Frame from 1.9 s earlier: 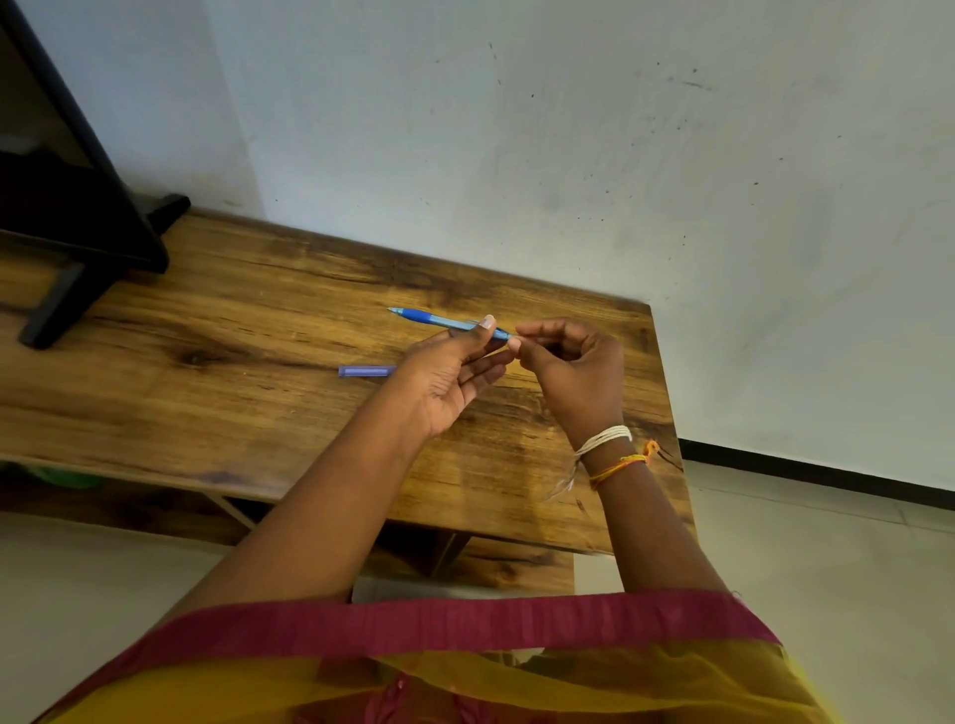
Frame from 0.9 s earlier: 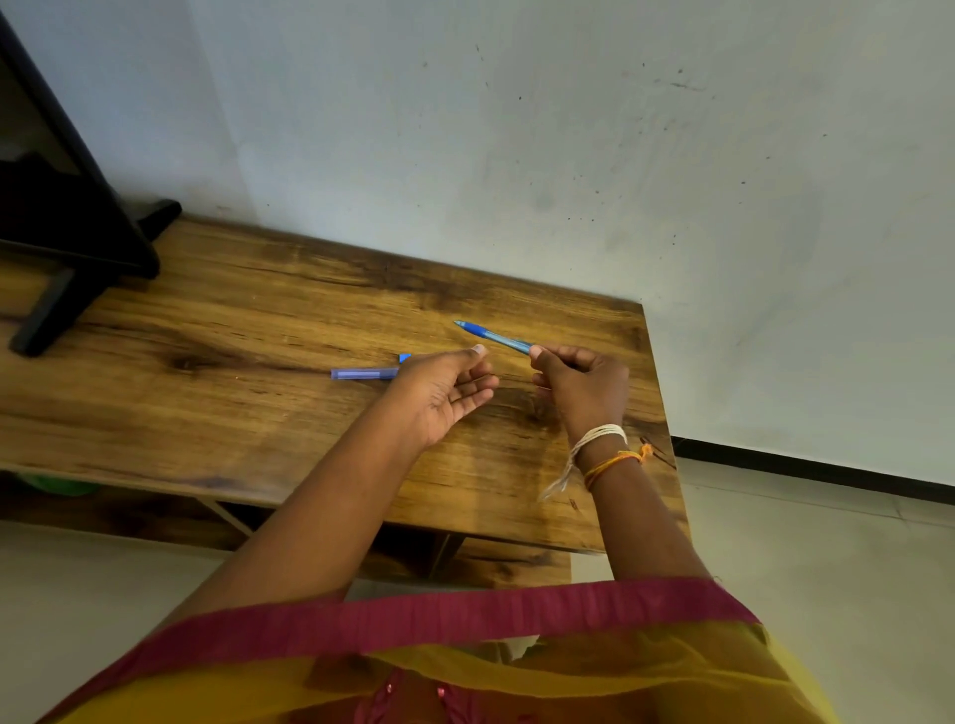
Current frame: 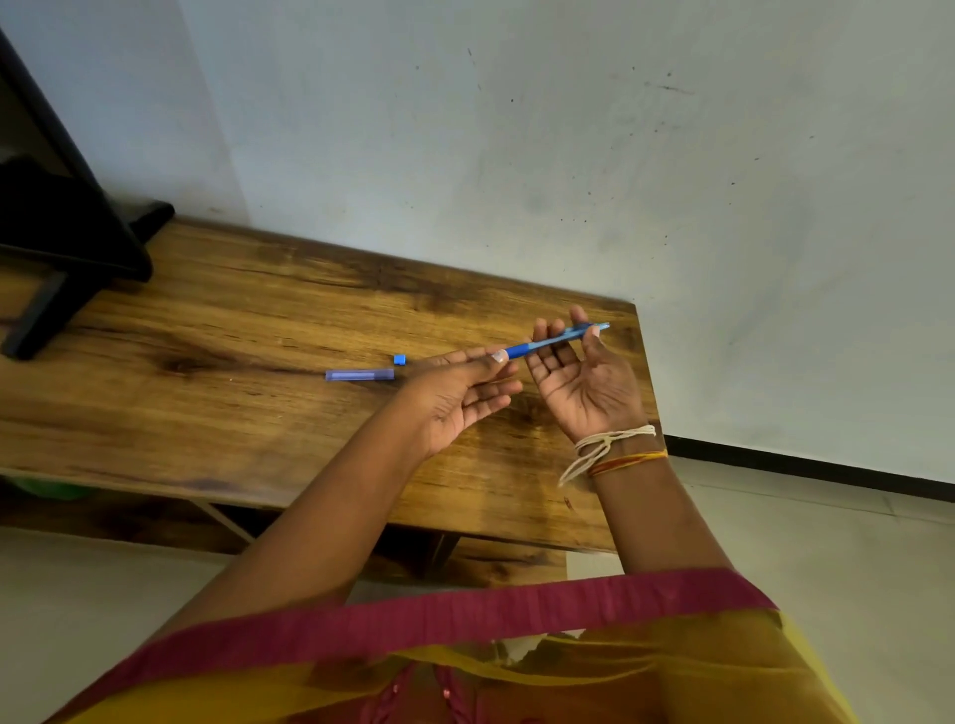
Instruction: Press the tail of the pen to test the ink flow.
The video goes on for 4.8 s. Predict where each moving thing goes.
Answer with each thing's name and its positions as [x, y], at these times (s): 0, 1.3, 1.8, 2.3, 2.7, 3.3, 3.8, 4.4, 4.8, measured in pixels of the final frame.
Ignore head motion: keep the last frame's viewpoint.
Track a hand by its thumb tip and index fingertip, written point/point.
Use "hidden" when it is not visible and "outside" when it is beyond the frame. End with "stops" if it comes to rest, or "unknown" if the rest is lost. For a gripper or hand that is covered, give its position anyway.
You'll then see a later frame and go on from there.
blue pen: [549, 342] [575, 355] [574, 354] [571, 354] [576, 354] [588, 366] stops
left hand: [508, 360]/[510, 353] [457, 343]/[513, 386] [456, 343]/[512, 390] [459, 346]/[509, 394] [463, 348]/[512, 397] [485, 355]/[529, 414] [481, 355]/[526, 414] [483, 357]/[528, 405] [484, 358]/[528, 404]
right hand: [581, 320]/[567, 309] [641, 322]/[620, 345] [639, 320]/[620, 345] [635, 309]/[617, 339] [647, 305]/[618, 339] [648, 320]/[640, 359] [642, 317]/[631, 357] [646, 323]/[634, 361] [648, 324]/[631, 362]

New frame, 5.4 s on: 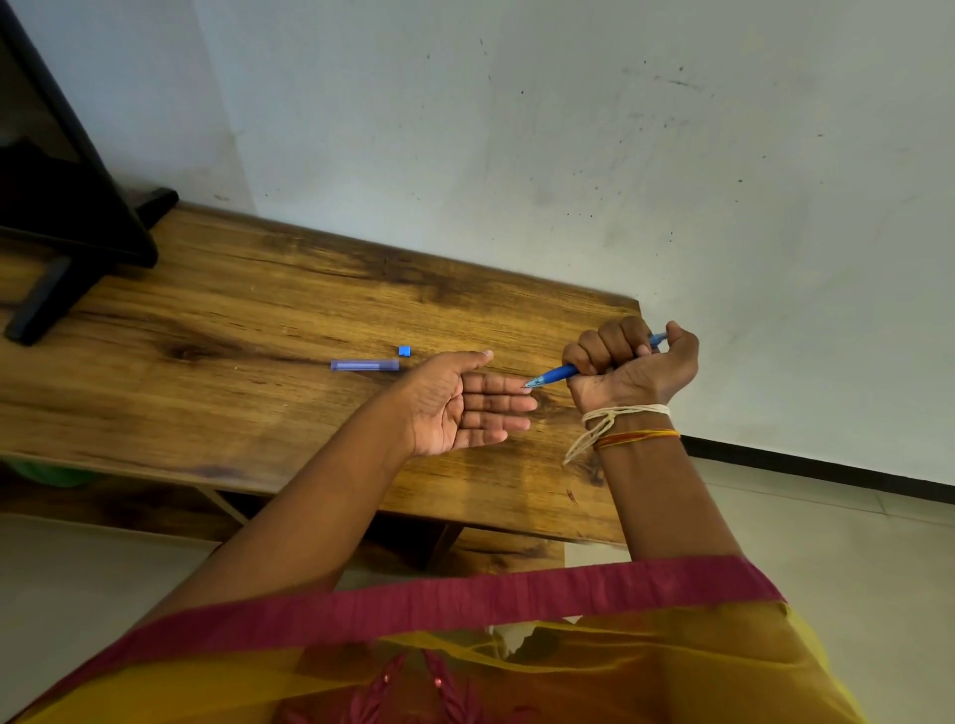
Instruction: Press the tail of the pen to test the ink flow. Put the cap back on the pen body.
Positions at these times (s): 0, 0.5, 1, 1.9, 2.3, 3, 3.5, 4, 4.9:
blue pen: [594, 361] [593, 362] [594, 362] [582, 356] [535, 328] [505, 353] [510, 353] [510, 353] hidden
translucent purple refill tube: [366, 364] [366, 364] [366, 364] [366, 364] [366, 364] [366, 364] [360, 365] [368, 356] [424, 336]
small blue cap: [404, 351] [404, 351] [404, 351] [404, 351] [404, 351] [404, 351] [404, 351] [421, 339] [454, 314]
left hand: [494, 358]/[528, 399] [494, 359]/[529, 398] [488, 352]/[530, 395] [461, 345]/[507, 376] [436, 353]/[471, 363] [377, 336]/[401, 333] [367, 364]/[364, 347] [370, 357]/[373, 352] [424, 345]/[420, 332]
right hand: [657, 324]/[638, 357] [655, 324]/[638, 357] [657, 329]/[640, 358] [621, 328]/[597, 327] [547, 326]/[539, 334] [503, 355]/[517, 354] [419, 360]/[417, 337] [427, 350]/[429, 350] [456, 317]/[453, 311]

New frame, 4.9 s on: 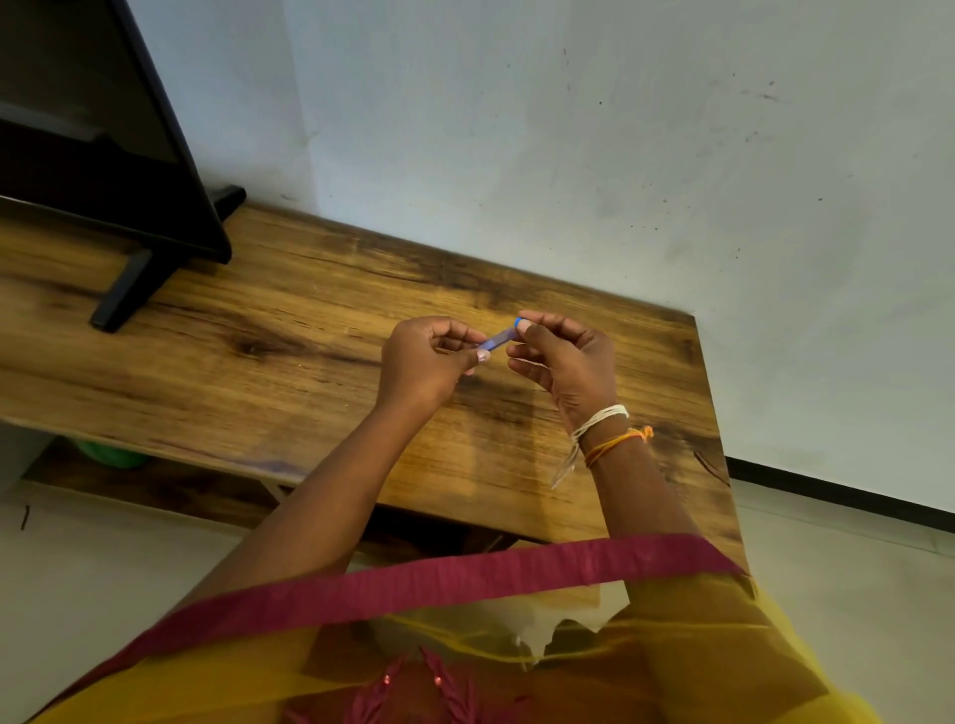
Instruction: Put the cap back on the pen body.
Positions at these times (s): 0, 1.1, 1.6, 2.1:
small blue cap: [518, 324] [508, 327] [507, 325] [499, 333]
left hand: [485, 353]/[481, 340] [486, 353]/[484, 342] [483, 364]/[477, 352] [491, 364]/[481, 364]
right hand: [519, 327]/[517, 321] [513, 335]/[506, 315] [541, 336]/[539, 333] [567, 388]/[571, 377]

